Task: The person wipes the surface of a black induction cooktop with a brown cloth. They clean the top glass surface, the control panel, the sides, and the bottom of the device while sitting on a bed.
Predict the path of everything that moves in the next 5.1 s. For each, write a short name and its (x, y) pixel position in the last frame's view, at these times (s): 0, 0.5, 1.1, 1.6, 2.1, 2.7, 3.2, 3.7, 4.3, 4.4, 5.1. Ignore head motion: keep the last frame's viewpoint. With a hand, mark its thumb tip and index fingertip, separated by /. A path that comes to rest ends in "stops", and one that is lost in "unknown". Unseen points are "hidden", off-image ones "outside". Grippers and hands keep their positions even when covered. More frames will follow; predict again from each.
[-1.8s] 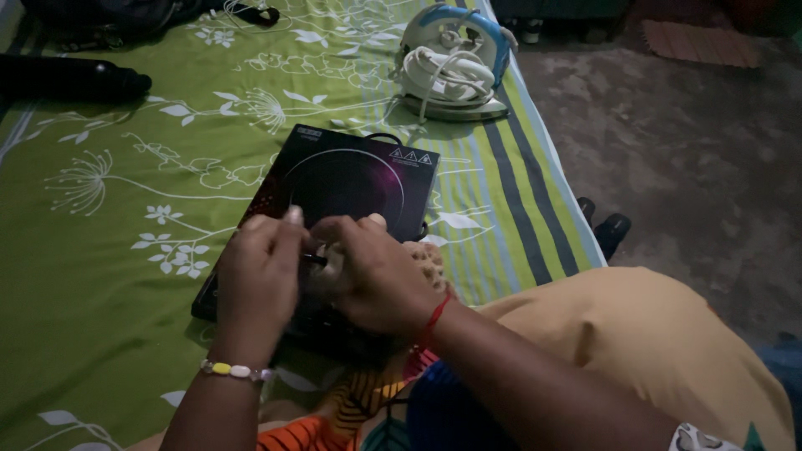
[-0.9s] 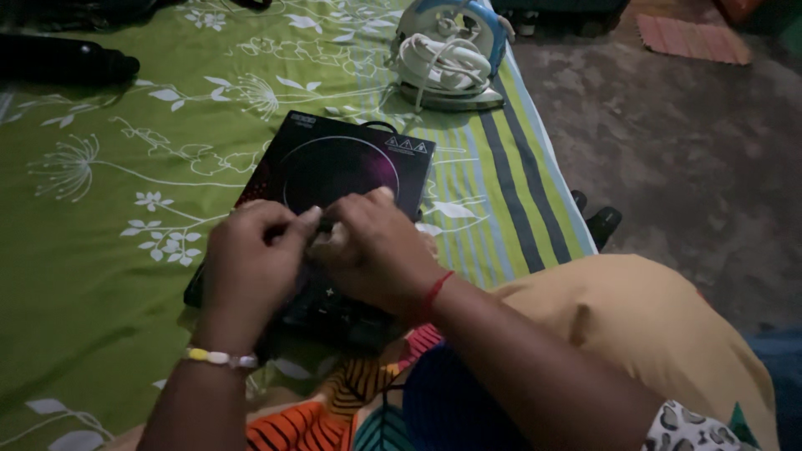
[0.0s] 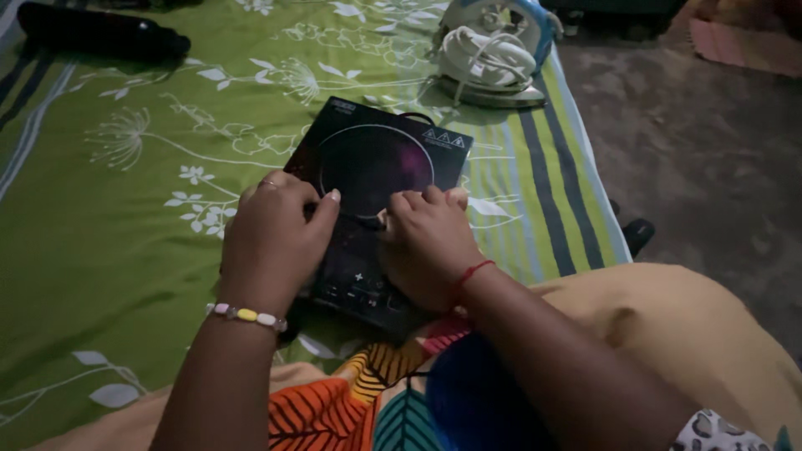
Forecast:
black induction cooktop: (360, 210) (360, 210) (360, 210) (360, 210) (360, 210) (360, 210) (360, 210) (360, 210) (360, 210) (360, 210) (354, 169)
brown cloth: (395, 257) (401, 265) (399, 272) (395, 265) (404, 255) (424, 250) (402, 254) (404, 251) (420, 252) (422, 251) (432, 234)
black power cord: (357, 219) (350, 235) (347, 247) (361, 236) (378, 226) (364, 175) (355, 203) (392, 201) (403, 191) (406, 191) (406, 124)
left hand: (335, 195)/(314, 211) (325, 210)/(311, 220) (320, 231)/(337, 218) (357, 242)/(348, 259) (388, 221)/(377, 245) (284, 144)/(309, 173) (314, 191)/(300, 185) (378, 197)/(371, 226) (376, 177)/(357, 227) (371, 181)/(364, 222) (407, 281)/(345, 175)
right hand: (389, 241)/(400, 222) (393, 254)/(392, 219) (390, 261)/(388, 220) (385, 253)/(381, 219) (390, 245)/(389, 213) (408, 204)/(427, 190) (380, 229)/(392, 208) (385, 221)/(393, 200) (413, 202)/(427, 187) (414, 202)/(434, 189) (445, 172)/(439, 164)

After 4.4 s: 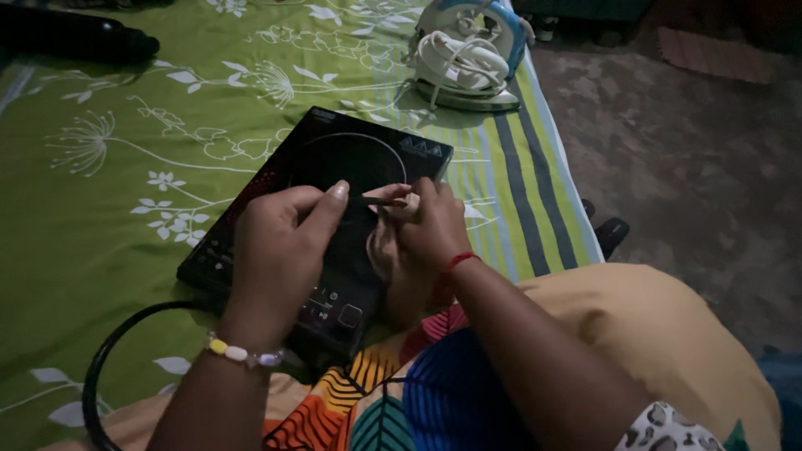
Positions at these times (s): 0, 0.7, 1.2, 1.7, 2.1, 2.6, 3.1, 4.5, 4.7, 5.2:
black induction cooktop: (341, 232) (331, 175) (332, 188) (270, 214) (276, 215) (274, 217) (276, 214) (259, 173) (256, 169) (239, 170)
brown cloth: (399, 257) (408, 240) (414, 208) (417, 235) (416, 246) (492, 206) (479, 198) (561, 102) (469, 179) (396, 225)
black power cord: (371, 200) (372, 132) (375, 101) (322, 76) (321, 145) (236, 70) stops
left hand: (341, 189)/(334, 230) (382, 287)/(318, 181) (287, 255)/(303, 200) (191, 267)/(207, 225) (218, 283)/(240, 215) (238, 265)/(253, 219) (237, 256)/(254, 211) (204, 192)/(100, 207) (207, 184)/(102, 185) (179, 166)/(106, 151)
right hand: (390, 208)/(411, 195) (420, 178)/(415, 170) (443, 133)/(423, 120) (415, 148)/(408, 131) (413, 168)/(447, 153) (527, 103)/(558, 76) (477, 151)/(492, 108) (652, 36)/(606, 27) (497, 117)/(488, 118) (421, 229)/(446, 226)

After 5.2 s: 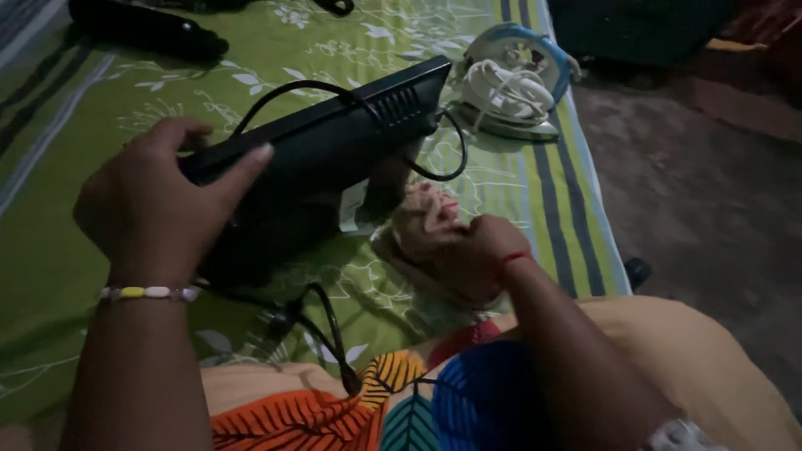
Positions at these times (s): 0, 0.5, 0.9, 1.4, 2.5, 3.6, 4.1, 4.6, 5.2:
black induction cooktop: (320, 173) (292, 183) (373, 128) (285, 170) (287, 166) (248, 188) (284, 180) (327, 152) (284, 155)
brown cloth: (429, 238) (449, 134) (268, 141) (419, 140) (435, 102) (308, 150) (343, 141) (199, 149) (346, 202)
left hand: (258, 164)/(199, 145) (133, 115)/(180, 125) (46, 108)/(175, 90) (106, 120)/(179, 117) (119, 117)/(189, 121) (130, 118)/(153, 98) (125, 122)/(188, 120) (105, 131)/(190, 106) (72, 139)/(87, 151)
right hand: (453, 245)/(475, 244) (409, 133)/(438, 109) (208, 201)/(204, 102) (433, 67)/(452, 34) (479, 25)/(470, 20) (319, 68)/(329, 80) (341, 74)/(345, 48) (224, 245)/(200, 214) (344, 239)/(348, 204)

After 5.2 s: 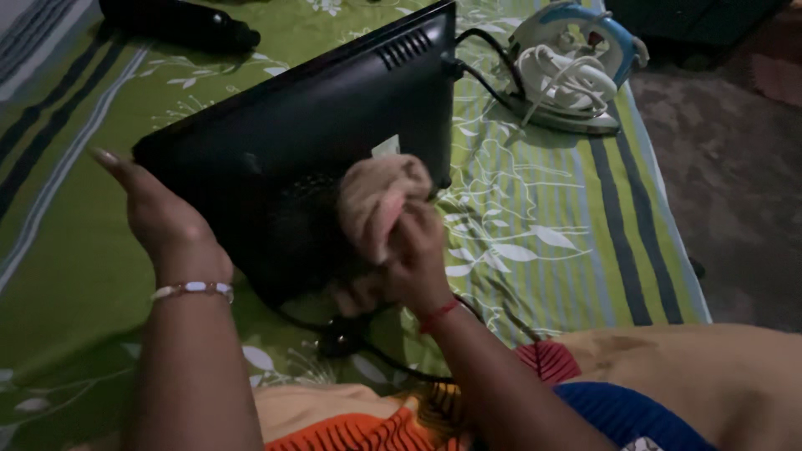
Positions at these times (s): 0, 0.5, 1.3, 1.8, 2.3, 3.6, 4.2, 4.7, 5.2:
black induction cooktop: (313, 157) (345, 134) (346, 192) (330, 220) (338, 208) (328, 216) (335, 207) (332, 206) (331, 188)
brown cloth: (380, 207) (269, 108) (295, 212) (338, 146) (287, 228) (290, 137) (424, 201) (433, 158) (430, 222)
left hand: (93, 148)/(109, 158) (132, 179)/(179, 159) (212, 235)/(226, 250) (236, 223)/(248, 258) (207, 208)/(249, 206) (273, 237)/(265, 262) (280, 240)/(271, 261) (280, 236)/(268, 257) (274, 208)/(267, 225)
right hand: (378, 246)/(383, 209) (264, 184)/(258, 128) (277, 281)/(282, 220) (343, 175)/(352, 130) (284, 288)/(266, 264) (270, 164)/(273, 134) (378, 128)/(390, 115) (403, 171)/(419, 143) (399, 236)/(409, 216)

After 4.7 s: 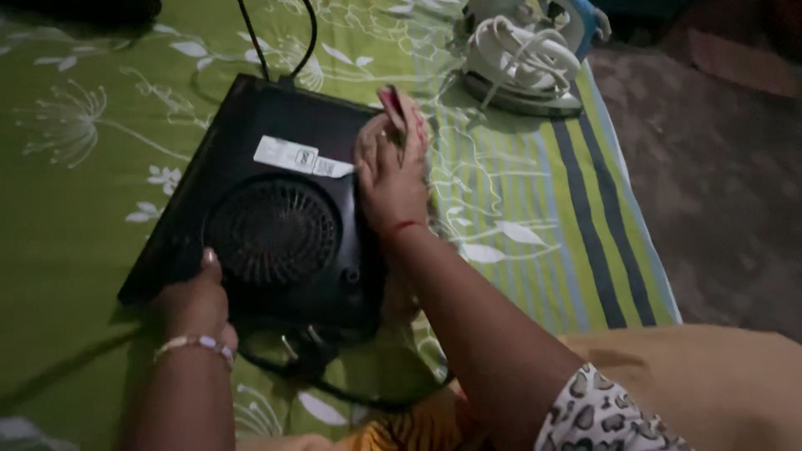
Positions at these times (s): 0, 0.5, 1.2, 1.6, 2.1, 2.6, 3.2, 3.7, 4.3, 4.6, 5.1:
black induction cooktop: (276, 204) (272, 185) (408, 173) (369, 239) (383, 232) (374, 219) (367, 218) (376, 224) (384, 235) (355, 248) (361, 237)
brown cloth: (395, 144) (393, 220) (501, 250) (552, 240) (394, 240) (387, 223) (360, 224) (345, 263) (306, 215) (328, 144) (470, 219)
left hand: (209, 245)/(198, 269) (196, 214)/(193, 231) (384, 225)/(371, 145) (323, 304)/(386, 270) (320, 372)/(310, 294) (300, 270)/(255, 263) (214, 235)/(230, 247) (181, 231)/(216, 256) (271, 290)/(261, 257) (279, 301)/(252, 258) (283, 298)/(261, 261)
right hand: (360, 160)/(378, 127) (359, 239)/(369, 212) (564, 127)/(521, 137) (609, 127)/(579, 99) (349, 298)/(375, 231) (333, 278)/(323, 223) (215, 231)/(194, 199) (325, 343)/(281, 318) (242, 289)/(214, 256) (298, 201)/(262, 178) (444, 144)/(448, 123)

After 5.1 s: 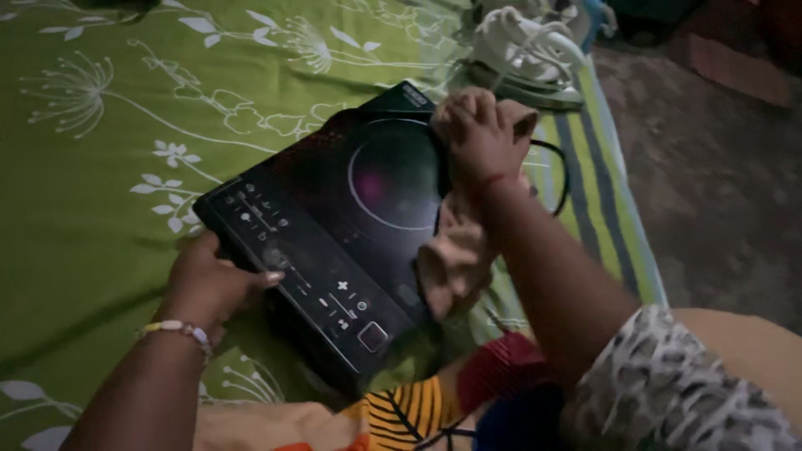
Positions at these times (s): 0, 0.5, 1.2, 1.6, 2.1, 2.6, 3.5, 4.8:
black induction cooktop: (357, 219) (367, 196) (354, 217) (355, 225) (367, 196) (364, 222) (365, 204) (372, 202)
brown cloth: (466, 207) (389, 242) (454, 235) (461, 224) (366, 220) (482, 242) (424, 293) (263, 220)
left hand: (277, 279)/(255, 242) (269, 277)/(247, 244) (277, 278)/(254, 243) (270, 280)/(235, 247) (262, 281)/(240, 254) (275, 279)/(246, 258) (273, 268)/(242, 252) (173, 197)/(221, 228)
right hand: (442, 130)/(446, 109) (340, 320)/(312, 264) (446, 137)/(451, 122) (427, 162)/(410, 132) (313, 301)/(303, 254) (517, 164)/(528, 156) (363, 310)/(404, 246) (214, 192)/(221, 138)

